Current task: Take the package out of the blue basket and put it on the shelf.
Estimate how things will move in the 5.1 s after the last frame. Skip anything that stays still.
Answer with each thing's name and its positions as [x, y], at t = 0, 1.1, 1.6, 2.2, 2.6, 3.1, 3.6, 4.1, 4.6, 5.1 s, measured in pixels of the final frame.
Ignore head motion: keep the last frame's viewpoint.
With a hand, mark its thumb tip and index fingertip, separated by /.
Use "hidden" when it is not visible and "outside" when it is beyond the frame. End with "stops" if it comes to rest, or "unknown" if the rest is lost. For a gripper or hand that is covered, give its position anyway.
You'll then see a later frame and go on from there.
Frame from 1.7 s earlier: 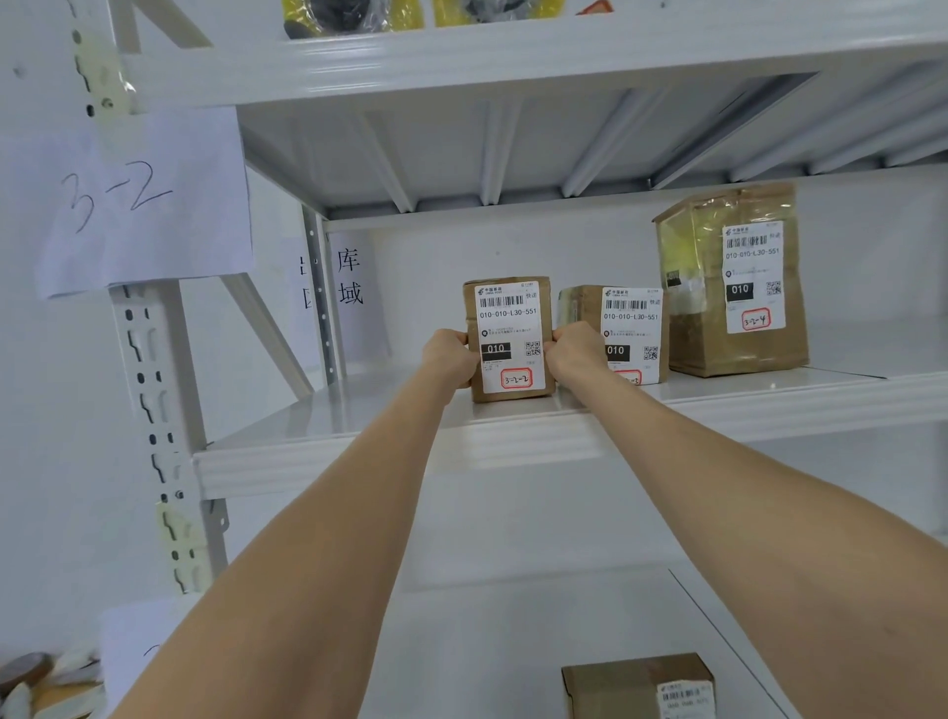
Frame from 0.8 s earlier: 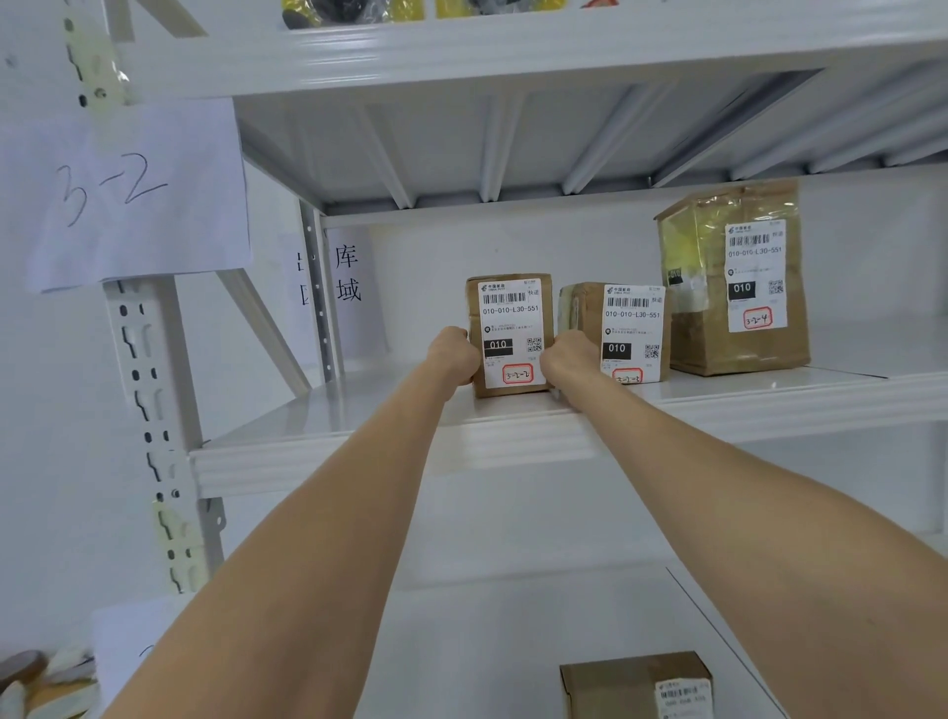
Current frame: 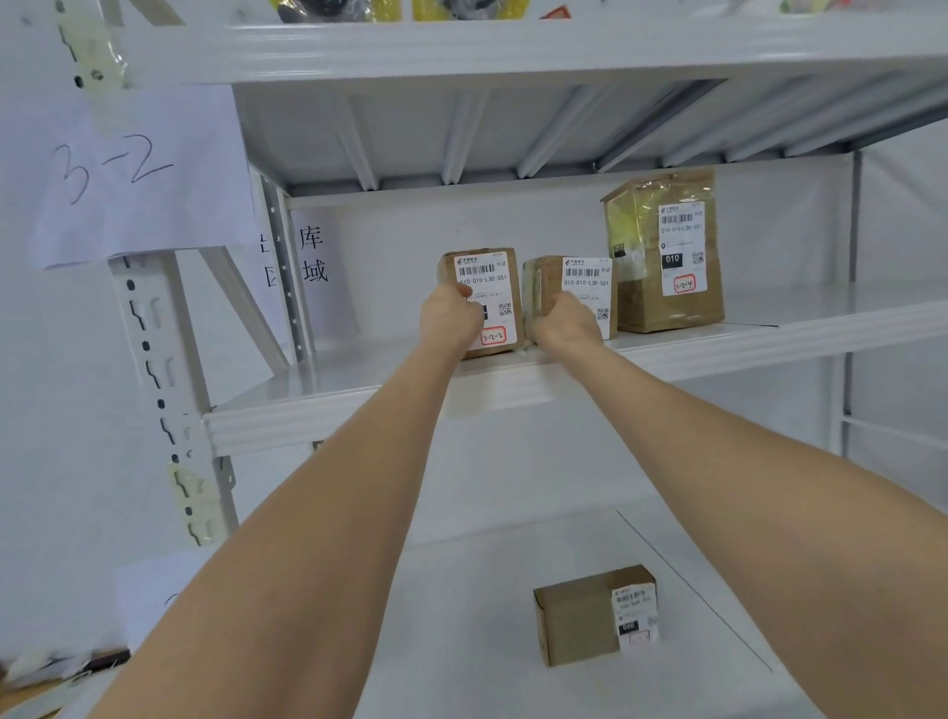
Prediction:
left hand: [463, 307]/[465, 292] outside outside outside outside outside outside outside outside outside
right hand: [540, 322]/[551, 306] outside outside outside outside outside outside outside outside outside

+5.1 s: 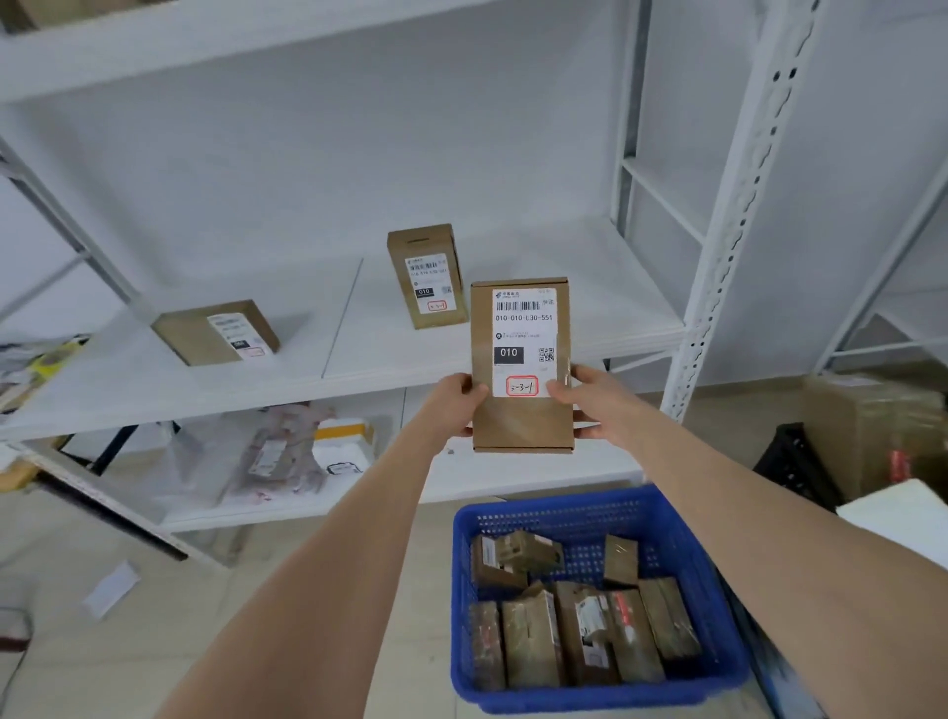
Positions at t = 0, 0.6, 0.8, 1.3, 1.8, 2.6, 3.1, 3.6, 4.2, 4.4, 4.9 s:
flat brown cardboard box with white label: [521, 365] [431, 330] [414, 323] [340, 338] [222, 359] [106, 327] [77, 313] [43, 310] [40, 322] [37, 325] [39, 355]
left hand: [482, 386]/[483, 387] [391, 339]/[398, 335] [366, 334]/[379, 327] [278, 354]/[301, 355] [169, 371]/[191, 373] [65, 340]/[86, 340] [40, 327]/[60, 326] [6, 324]/[26, 321] [4, 336]/[21, 333] [1, 342]/[19, 336] [8, 376]/[31, 366]
right hand: [546, 391]/[553, 368] [443, 356]/[466, 336] [426, 351]/[450, 328] [352, 367]/[371, 340] [221, 387]/[249, 361] [102, 349]/[128, 326] [76, 334]/[100, 313] [46, 336]/[74, 311] [47, 346]/[77, 322] [48, 350]/[74, 324] [59, 376]/[83, 347]

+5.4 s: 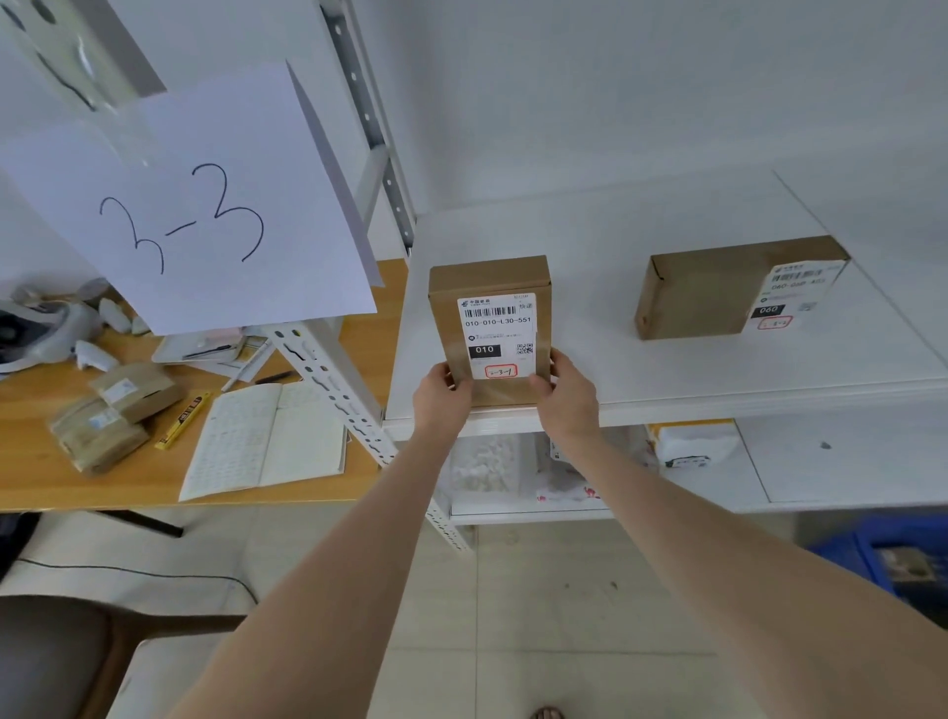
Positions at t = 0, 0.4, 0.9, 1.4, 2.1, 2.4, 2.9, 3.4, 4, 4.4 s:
flat brown cardboard box with white label: [493, 332] [494, 328] [488, 312] [486, 293] [486, 289] [486, 288] [475, 301] stops
left hand: [465, 373]/[462, 370] [456, 392]/[470, 386] [453, 372]/[466, 366] [452, 348]/[465, 342] [451, 346]/[461, 333] [452, 347]/[442, 327] [535, 343]/[534, 342] [899, 462]/[899, 425] outside outside
right hand: [532, 375]/[542, 349] [544, 371]/[541, 350] [539, 355]/[535, 337] [534, 334]/[528, 320] [536, 344]/[537, 313] [534, 353]/[540, 318] [618, 356]/[624, 314] outside outside outside

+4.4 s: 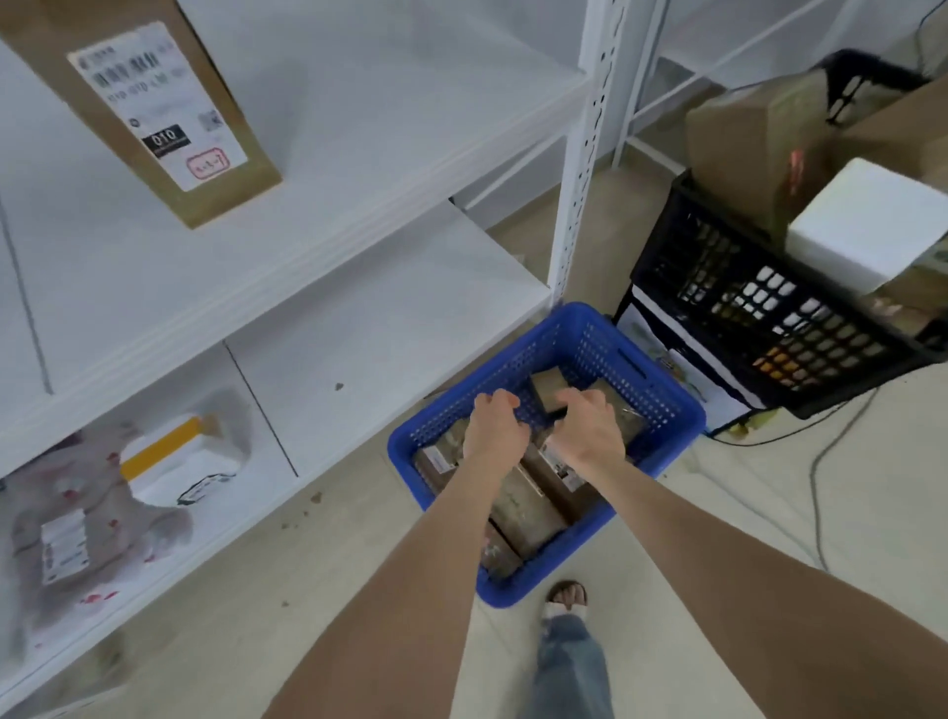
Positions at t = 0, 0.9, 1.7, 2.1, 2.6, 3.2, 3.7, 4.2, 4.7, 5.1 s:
tall taped brown package with white and blue label: [523, 511] [528, 494] [525, 507] [523, 499] [487, 403] [470, 253] [474, 238] [418, 255] [406, 242] [342, 218]
left hand: [519, 424]/[514, 399] [518, 475]/[502, 462] [493, 479]/[492, 476] [487, 474]/[485, 471] [460, 389]/[427, 408] [417, 235]/[405, 290] [403, 227]/[381, 277] [338, 302]/[302, 315] [258, 214]/[300, 279] [263, 164]/[227, 190]
right hand: [564, 422]/[561, 388] [533, 472]/[538, 461] [501, 477]/[515, 468] [499, 480]/[509, 462] [503, 410]/[492, 368] [510, 285]/[483, 200] [508, 342]/[455, 217] [481, 178]/[537, 203] [476, 179]/[476, 234] [449, 216]/[440, 282]

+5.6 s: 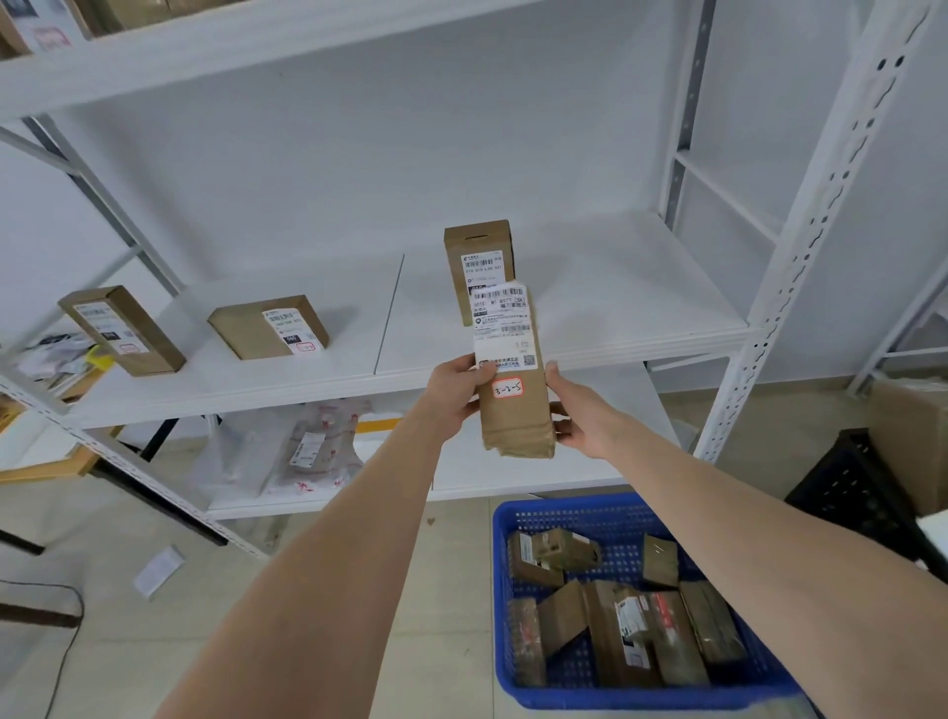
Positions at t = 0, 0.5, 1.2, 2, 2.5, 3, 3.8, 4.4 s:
tall taped brown package with white and blue label: [511, 369] [479, 354] [332, 260] outside outside outside outside outside
left hand: [495, 371]/[496, 361] [459, 364]/[466, 346] [299, 266]/[310, 246] outside outside outside outside outside
right hand: [540, 365]/[523, 387] [498, 345]/[486, 366] [332, 244]/[358, 261] outside outside outside outside outside

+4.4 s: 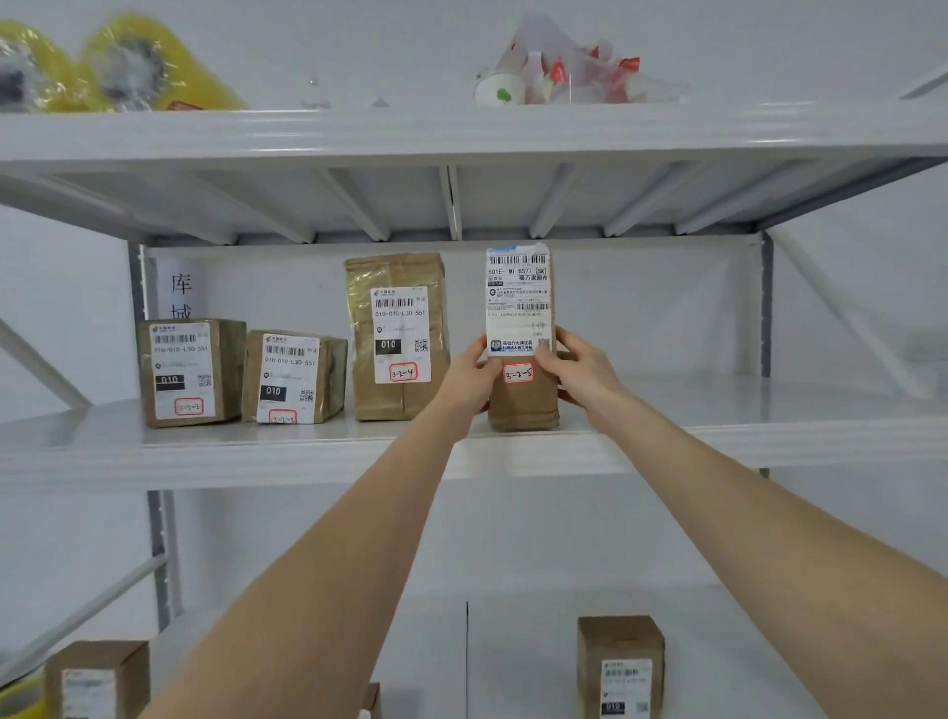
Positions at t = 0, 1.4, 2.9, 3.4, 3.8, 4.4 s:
tall taped brown package with white and blue label: [521, 338] [505, 341] [508, 338] [495, 337] [513, 339] [501, 339]
left hand: [497, 359]/[502, 332] [493, 374]/[487, 368] [487, 377]/[495, 376] [483, 375]/[491, 372] [482, 386]/[493, 365] [478, 379]/[485, 378]
right hand: [535, 346]/[541, 325] [512, 374]/[527, 369] [520, 377]/[533, 372] [518, 382]/[534, 364] [525, 392]/[530, 387] [518, 394]/[526, 386]

